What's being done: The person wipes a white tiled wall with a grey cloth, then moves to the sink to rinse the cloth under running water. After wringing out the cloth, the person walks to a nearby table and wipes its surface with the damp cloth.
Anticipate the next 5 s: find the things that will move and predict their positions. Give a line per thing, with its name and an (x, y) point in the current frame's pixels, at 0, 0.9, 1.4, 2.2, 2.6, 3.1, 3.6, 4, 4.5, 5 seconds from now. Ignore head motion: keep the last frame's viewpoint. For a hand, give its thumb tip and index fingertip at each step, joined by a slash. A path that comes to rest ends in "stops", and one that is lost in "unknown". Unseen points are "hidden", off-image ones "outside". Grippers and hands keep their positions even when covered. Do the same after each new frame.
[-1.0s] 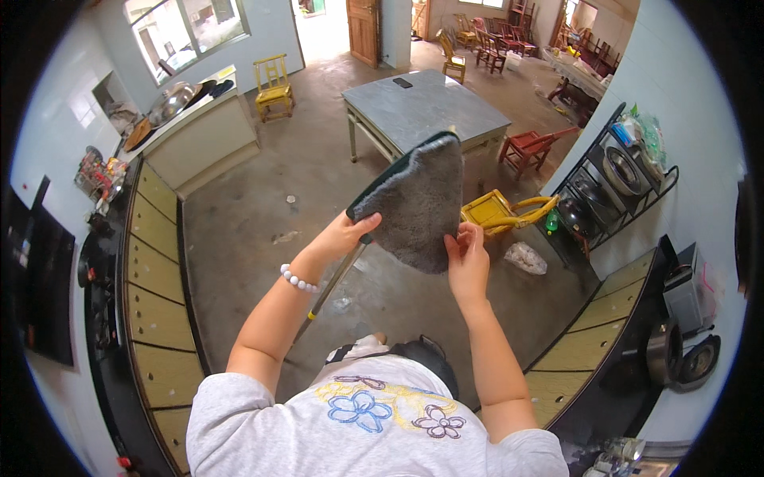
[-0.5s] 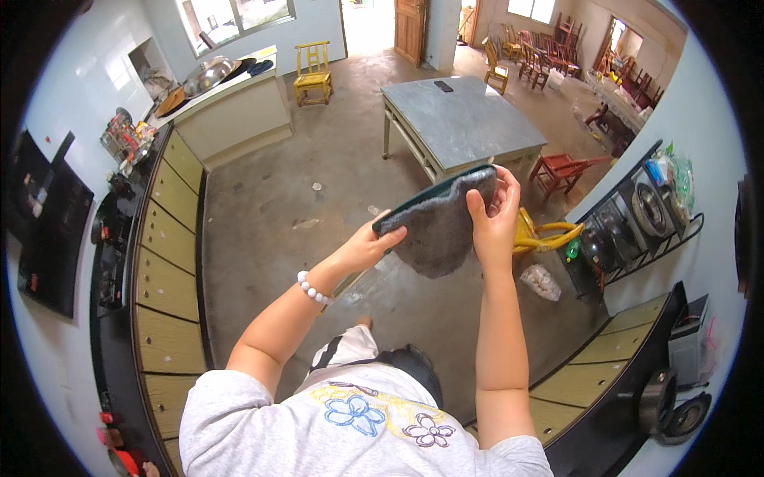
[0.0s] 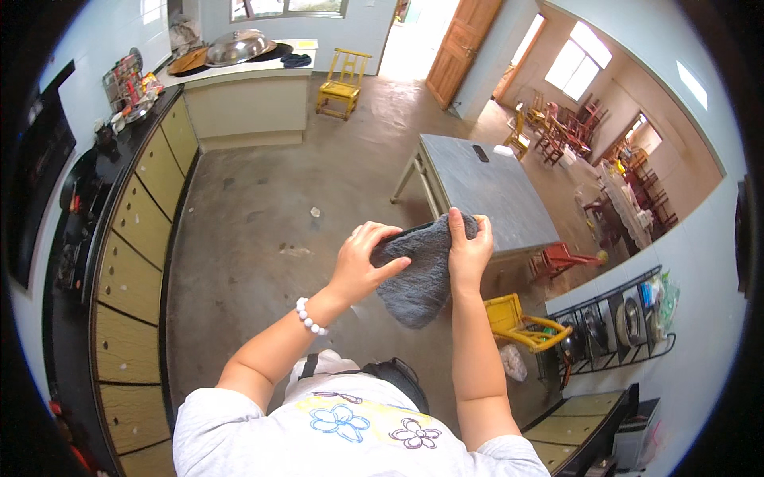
mop with grey triangular cloth head: (420, 270) (393, 111) (399, 65) (413, 45) (417, 39) (423, 35) (418, 30) (417, 30) (422, 20) (420, 17)
left hand: (406, 259)/(397, 232) (391, 89)/(386, 93) (387, 66)/(380, 60) (416, 55)/(412, 41) (423, 55)/(424, 45) (419, 43)/(422, 37) (417, 30)/(417, 27) (411, 21)/(408, 17) (373, 8)/(366, 7) (362, 13)/(357, 13)
right hand: (454, 210)/(464, 224) (400, 83)/(402, 92) (414, 46)/(414, 54) (423, 35)/(422, 39) (427, 28)/(426, 33) (428, 27)/(426, 31) (418, 30)/(417, 32) (420, 27)/(418, 28) (425, 16)/(422, 18) (423, 14)/(420, 15)

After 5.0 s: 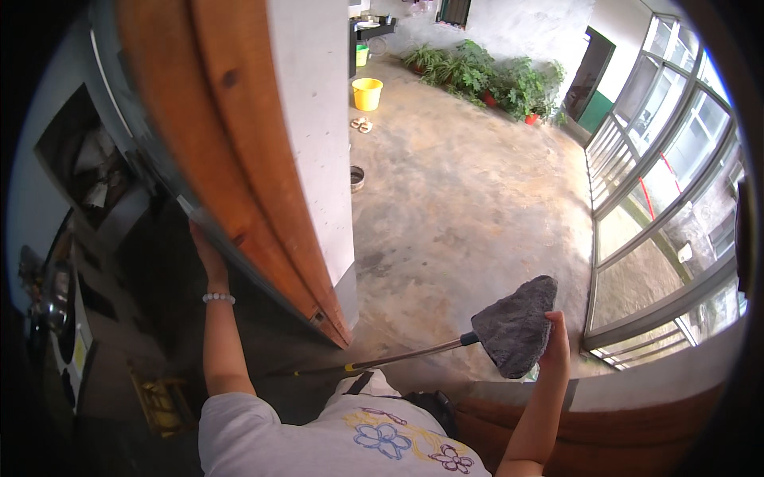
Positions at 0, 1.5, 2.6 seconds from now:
mop with grey triangular cloth head: (514, 327) (467, 62) (233, 68)
left hand: (204, 234)/(199, 224) (442, 183)/(434, 182) (363, 141)/(351, 142)
right hand: (552, 310)/(529, 306) (504, 90)/(485, 89) (364, 186)/(361, 180)

